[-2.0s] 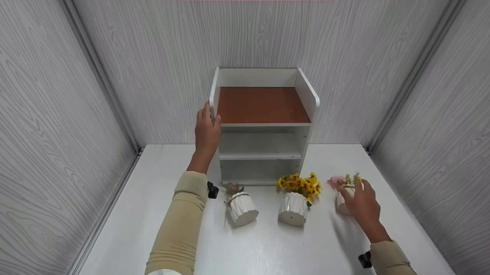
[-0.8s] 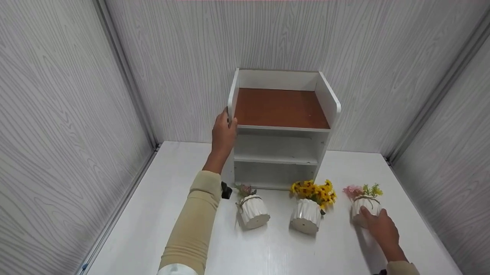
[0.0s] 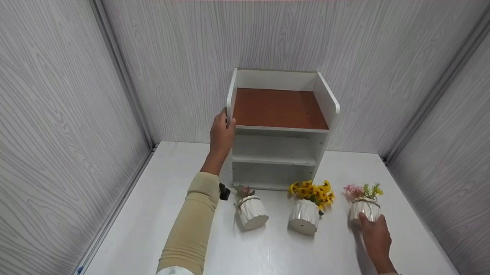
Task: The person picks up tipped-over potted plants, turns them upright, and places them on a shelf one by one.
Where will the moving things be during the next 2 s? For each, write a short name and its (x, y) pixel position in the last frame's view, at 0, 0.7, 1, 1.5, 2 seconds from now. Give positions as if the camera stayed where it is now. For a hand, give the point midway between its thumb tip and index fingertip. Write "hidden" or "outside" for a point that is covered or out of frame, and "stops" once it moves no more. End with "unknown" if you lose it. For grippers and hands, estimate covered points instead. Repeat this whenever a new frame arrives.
white pot with pink and yellow flowers: (364, 211) (367, 219) (366, 223) (365, 224) (362, 225)
right hand: (365, 211) (364, 221) (362, 223) (361, 223) (358, 225)

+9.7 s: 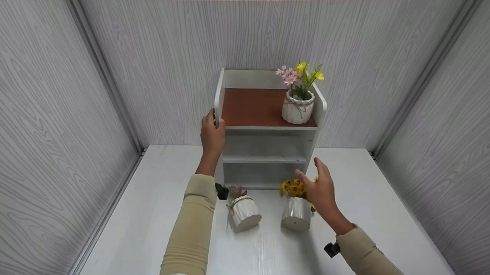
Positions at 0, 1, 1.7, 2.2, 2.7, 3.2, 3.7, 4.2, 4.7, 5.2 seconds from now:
white pot with yellow sunflowers: (297, 212) (296, 212) (297, 214) (297, 221) (296, 223) (295, 215) (293, 211) stops
right hand: (302, 161) (294, 204) (296, 207) (297, 218) (295, 220) (295, 211) (294, 208) (294, 205) (296, 204) (294, 199)

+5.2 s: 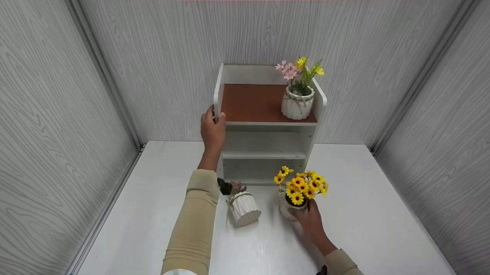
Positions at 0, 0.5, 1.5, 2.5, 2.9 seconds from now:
white pot with yellow sunflowers: (293, 205) (293, 203) (297, 197) (286, 157) (282, 142)
right hand: (293, 195) (291, 194) (295, 187) (283, 147) (279, 131)

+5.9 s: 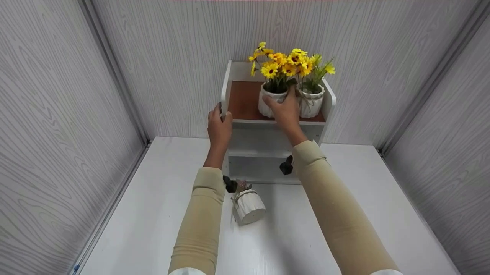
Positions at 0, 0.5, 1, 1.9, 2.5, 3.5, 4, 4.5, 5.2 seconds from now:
right hand: (275, 84) (274, 84) (273, 87) (269, 101) (277, 103) (263, 167) (252, 184) (246, 192) (241, 203)

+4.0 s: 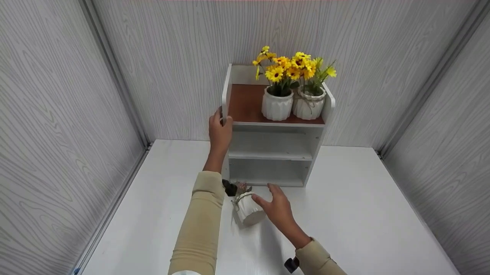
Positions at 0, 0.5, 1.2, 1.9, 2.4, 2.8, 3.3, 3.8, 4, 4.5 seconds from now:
white pot with small pink flowers: (249, 208) (249, 208) (248, 207) (252, 211) (256, 221) (255, 217) (255, 210) stops
right hand: (257, 185) (251, 194) (246, 204) (250, 208) (255, 218) (256, 214) (255, 207) (250, 205) (250, 205) (255, 202)

